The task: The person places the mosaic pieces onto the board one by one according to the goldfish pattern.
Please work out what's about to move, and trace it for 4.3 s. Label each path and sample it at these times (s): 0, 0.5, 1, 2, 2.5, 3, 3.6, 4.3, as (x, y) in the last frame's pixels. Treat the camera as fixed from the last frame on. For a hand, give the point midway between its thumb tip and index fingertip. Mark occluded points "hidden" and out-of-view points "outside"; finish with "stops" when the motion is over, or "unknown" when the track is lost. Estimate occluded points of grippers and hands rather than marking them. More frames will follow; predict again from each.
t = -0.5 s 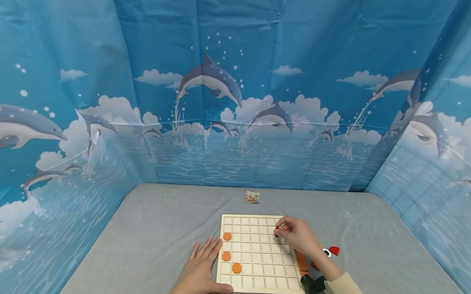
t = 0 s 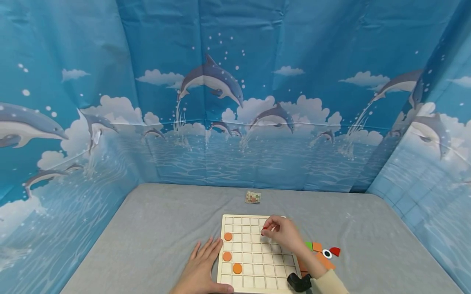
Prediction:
red quarter-circle tile: (265, 229) (255, 234) (250, 235) stops
right hand: (271, 231) (262, 231) (257, 234) (255, 237) stops

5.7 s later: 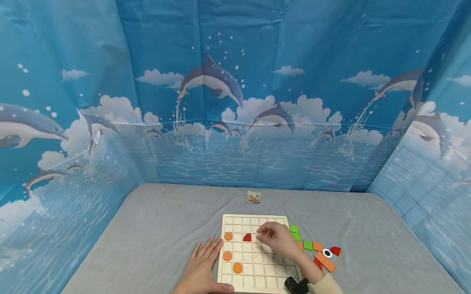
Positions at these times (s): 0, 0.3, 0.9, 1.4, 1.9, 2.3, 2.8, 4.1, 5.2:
orange square tile: (300, 244) (300, 244) (300, 244) (300, 244) (297, 244) (298, 244) (299, 244) (296, 238) (262, 240)
right hand: (264, 235) (282, 231) (300, 239) (303, 243) (304, 245) (305, 246) (306, 246) (302, 240) (270, 241)

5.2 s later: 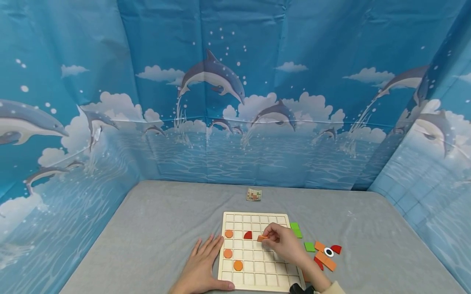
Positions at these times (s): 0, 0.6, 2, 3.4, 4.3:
orange square tile: (263, 238) (252, 243) (248, 244) stops
right hand: (270, 239) (260, 243) (256, 243) (255, 243) (257, 248)

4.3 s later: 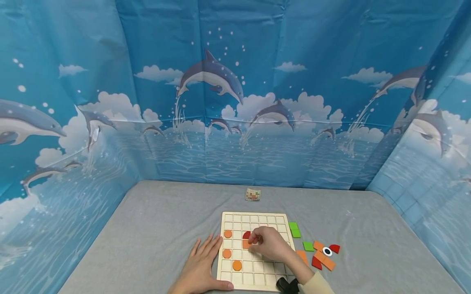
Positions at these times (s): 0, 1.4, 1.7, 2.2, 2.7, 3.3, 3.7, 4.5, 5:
orange square tile: (302, 255) (302, 255) (302, 255) (302, 255) (301, 254) (302, 254) (302, 254) (302, 251) (292, 244)
right hand: (256, 247) (292, 243) (300, 247) (305, 253) (305, 254) (306, 255) (306, 255) (308, 251) (299, 245)

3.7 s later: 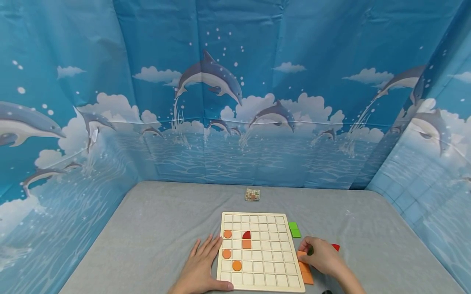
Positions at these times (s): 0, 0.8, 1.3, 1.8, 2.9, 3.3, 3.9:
orange square tile: (302, 255) (302, 251) (291, 244) (275, 241) (257, 245) stops
right hand: (306, 255) (308, 252) (299, 245) (281, 240) (264, 243) stops

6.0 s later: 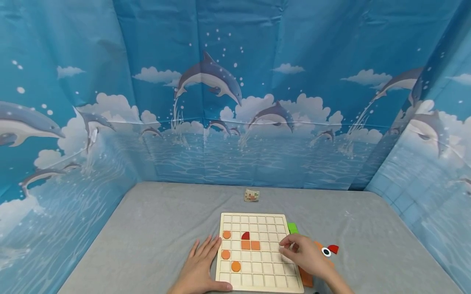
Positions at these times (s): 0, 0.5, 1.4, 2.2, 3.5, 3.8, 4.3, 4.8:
orange square tile: (304, 271) (304, 271) (303, 269) (305, 270) (282, 248) (275, 247) (268, 247) (265, 246)
right hand: (286, 249) (301, 262) (310, 270) (311, 271) (288, 247) (281, 246) (274, 245) (273, 244)

